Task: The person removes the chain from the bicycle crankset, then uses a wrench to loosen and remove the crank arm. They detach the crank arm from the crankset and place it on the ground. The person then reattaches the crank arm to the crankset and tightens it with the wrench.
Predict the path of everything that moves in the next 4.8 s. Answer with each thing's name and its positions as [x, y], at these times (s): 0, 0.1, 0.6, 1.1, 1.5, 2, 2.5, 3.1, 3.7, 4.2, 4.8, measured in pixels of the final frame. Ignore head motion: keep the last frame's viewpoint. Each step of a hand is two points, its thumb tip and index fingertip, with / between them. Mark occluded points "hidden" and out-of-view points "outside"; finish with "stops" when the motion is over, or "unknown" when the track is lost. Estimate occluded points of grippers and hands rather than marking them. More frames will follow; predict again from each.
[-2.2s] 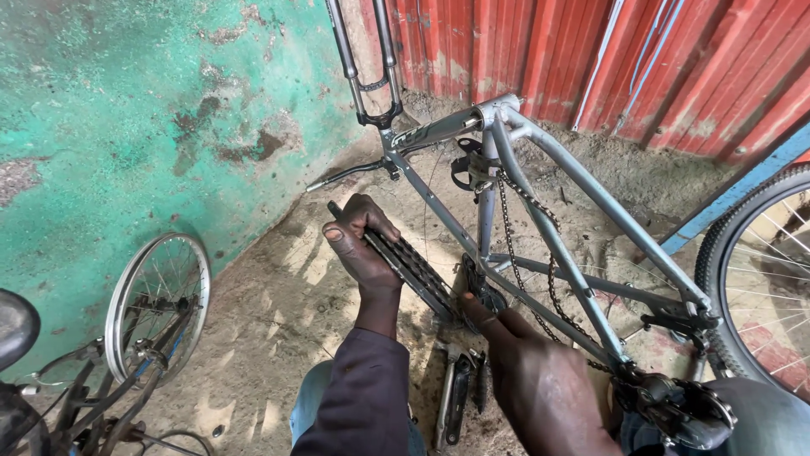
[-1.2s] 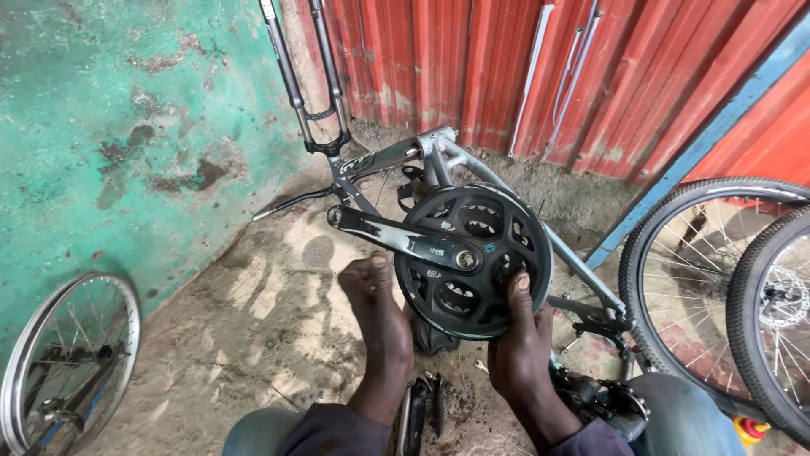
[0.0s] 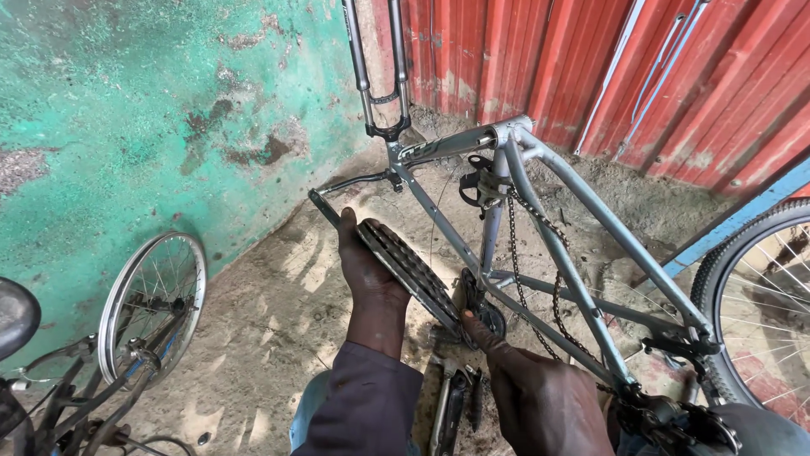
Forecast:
black triple-chainring crankset with crank arm: [408, 275] [408, 276] [407, 276] [407, 280] [398, 275] [392, 274] [415, 280] [402, 272] [400, 269] [401, 275] [367, 258]
left hand: [343, 212]/[366, 228] [342, 213]/[366, 226] [353, 219]/[363, 227] [358, 216]/[369, 222] [347, 215]/[359, 218] [343, 214]/[356, 218] [341, 212]/[355, 217] [347, 216]/[353, 215] [343, 216]/[351, 216] [349, 217]/[361, 220] [310, 209]/[323, 215]
right hand: [501, 364]/[472, 325] [505, 362]/[474, 327] [499, 364]/[474, 325] [482, 361]/[462, 323] [496, 370]/[466, 335] [483, 363]/[460, 322] [488, 341]/[466, 313] [487, 374]/[460, 319] [499, 356]/[470, 313] [500, 366]/[465, 314] [504, 360]/[469, 316]

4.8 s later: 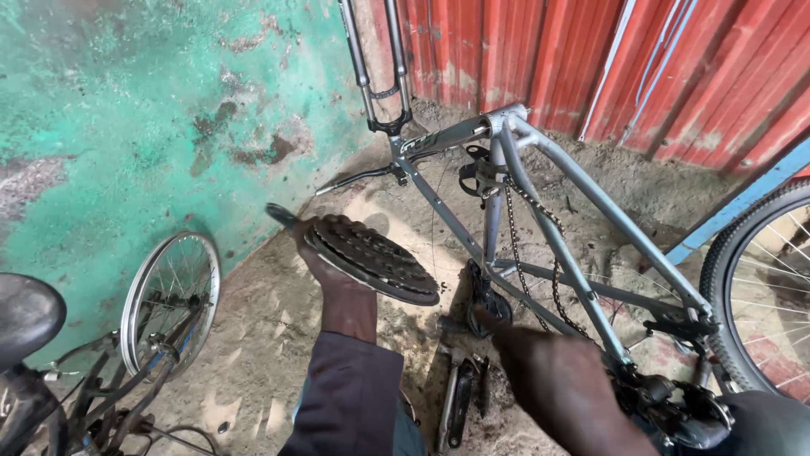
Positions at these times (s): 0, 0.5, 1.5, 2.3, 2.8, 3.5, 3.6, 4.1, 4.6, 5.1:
black triple-chainring crankset with crank arm: [371, 260] [399, 272] [409, 284] [408, 283] [414, 286] [409, 279] [410, 281] [417, 282] [417, 283] [424, 282]
left hand: [314, 214]/[327, 219] [345, 220]/[360, 225] [355, 222]/[371, 228] [355, 228]/[369, 229] [359, 228]/[367, 230] [347, 232]/[355, 232] [349, 231]/[355, 232] [365, 230]/[373, 233] [360, 234]/[363, 234] [372, 232]/[384, 235]
right hand: [507, 355]/[472, 313] [498, 348]/[475, 317] [484, 338]/[465, 319] [510, 346]/[477, 316] [513, 332]/[485, 303] [500, 344]/[477, 315] [497, 343]/[474, 312] [486, 338]/[469, 317] [503, 353]/[489, 327] [508, 343]/[486, 316]

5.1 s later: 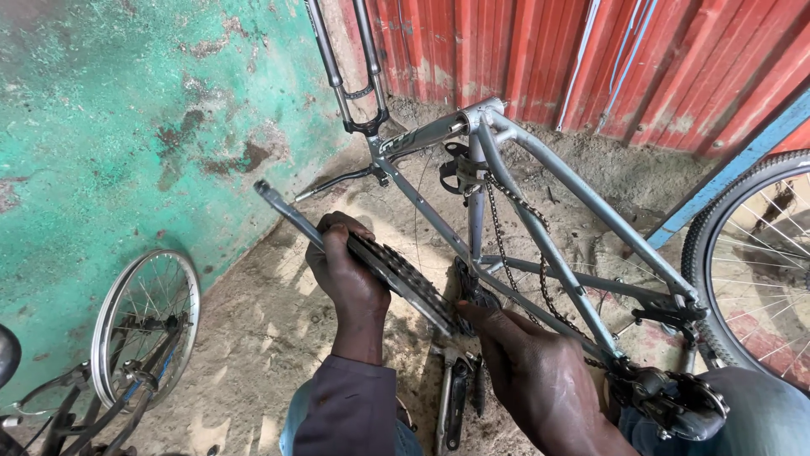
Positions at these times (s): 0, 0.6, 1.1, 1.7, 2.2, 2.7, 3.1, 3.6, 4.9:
black triple-chainring crankset with crank arm: [400, 281] [446, 291] [477, 240] [563, 270] [548, 287] [498, 243] [497, 238] [508, 245] [512, 241]
thin metal pick tool: hidden hidden [565, 223] [698, 178] [601, 190] [510, 232] hidden hidden hidden
left hand: [343, 233]/[356, 235] [403, 212]/[410, 224] [424, 231]/[438, 225] [473, 312]/[506, 287] [498, 269]/[510, 273] [487, 253]/[486, 240] [488, 250]/[486, 230] [510, 256]/[503, 228] [505, 252]/[504, 238]
right hand: [489, 338]/[465, 311] [499, 301]/[489, 294] [566, 246]/[547, 242] [648, 210]/[638, 198] [591, 204]/[578, 199] [540, 238]/[534, 235] [532, 239]/[528, 236] [521, 240]/[527, 238] [524, 239]/[525, 240]

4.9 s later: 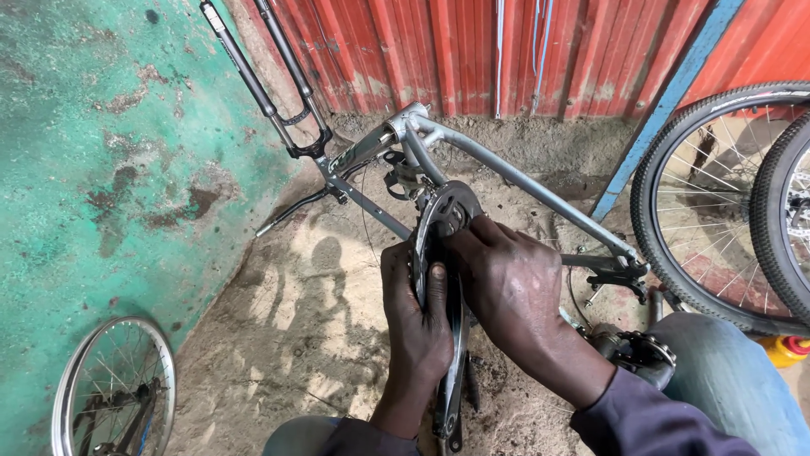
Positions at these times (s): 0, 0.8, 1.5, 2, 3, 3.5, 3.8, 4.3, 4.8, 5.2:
left hand: [437, 264]/[437, 248] [427, 267]/[431, 245] [439, 280]/[428, 235] [462, 288]/[440, 230] [453, 293]/[441, 238] [444, 290]/[436, 240] [443, 287]/[433, 240] [460, 301]/[442, 240] [456, 295]/[439, 240] [442, 297]/[428, 244]
right hand: [455, 247]/[458, 246] [469, 233]/[455, 238] [483, 250]/[479, 253] [478, 250]/[472, 265] [489, 254]/[466, 263] [478, 254]/[460, 262] [479, 250]/[465, 254] [488, 248]/[471, 252] [482, 257]/[463, 264] [476, 262]/[474, 273]

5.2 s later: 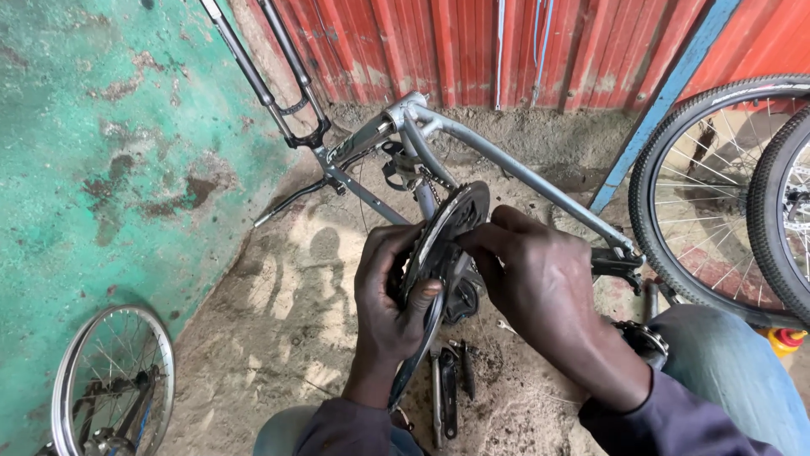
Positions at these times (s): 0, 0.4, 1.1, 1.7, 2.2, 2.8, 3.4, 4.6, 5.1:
black triple-chainring crankset with crank arm: [443, 247] [440, 237] [419, 230] [390, 228] [342, 257] [358, 259] [362, 261] [345, 255] [347, 268]
thin metal pick tool: hidden hidden hidden hidden [432, 270] [404, 293] hidden hidden [430, 273]
left hand: [441, 279]/[428, 226] [392, 269]/[415, 229] [368, 257]/[385, 237] [335, 230]/[310, 220] [270, 248]/[304, 241] [269, 242]/[299, 236] [273, 241]/[306, 248] [252, 247]/[288, 243] [249, 258]/[281, 264]
right hand: [476, 246]/[474, 256] [458, 262]/[448, 250] [454, 267]/[456, 248] [429, 309]/[413, 280] [467, 290]/[457, 290] [440, 325]/[415, 308] [441, 332]/[405, 303] [463, 311]/[425, 299] [425, 334]/[435, 266]

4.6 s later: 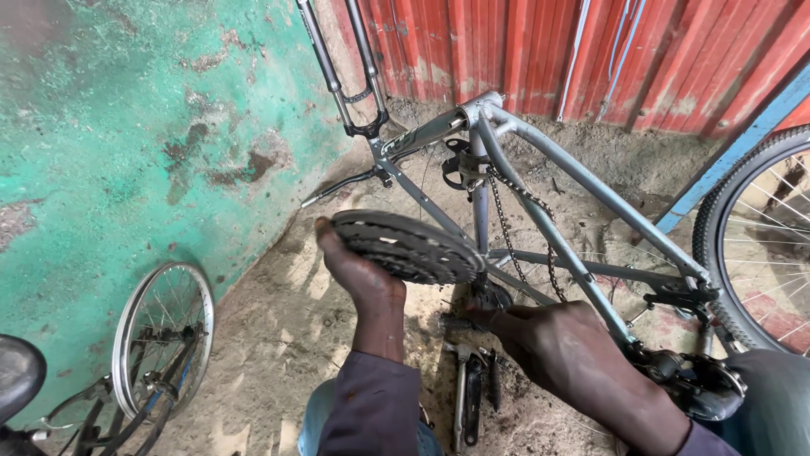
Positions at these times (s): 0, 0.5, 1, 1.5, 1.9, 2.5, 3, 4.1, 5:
black triple-chainring crankset with crank arm: [405, 248] [407, 260] [477, 275] [415, 249] [411, 255] [419, 257] [419, 265] [411, 257] [415, 254]
left hand: [321, 227]/[354, 228] [318, 236]/[347, 247] [392, 239]/[425, 229] [344, 238]/[375, 217] [328, 234]/[361, 225] [339, 228]/[371, 232] [347, 241]/[371, 235] [339, 224]/[357, 232] [349, 225]/[392, 212]
right hand: [520, 320]/[481, 302] [485, 335]/[501, 270] [484, 324]/[509, 321] [539, 307]/[532, 303] [489, 342]/[461, 304] [502, 327]/[475, 311] [488, 324]/[476, 323] [495, 317]/[478, 311] [487, 309]/[491, 278]

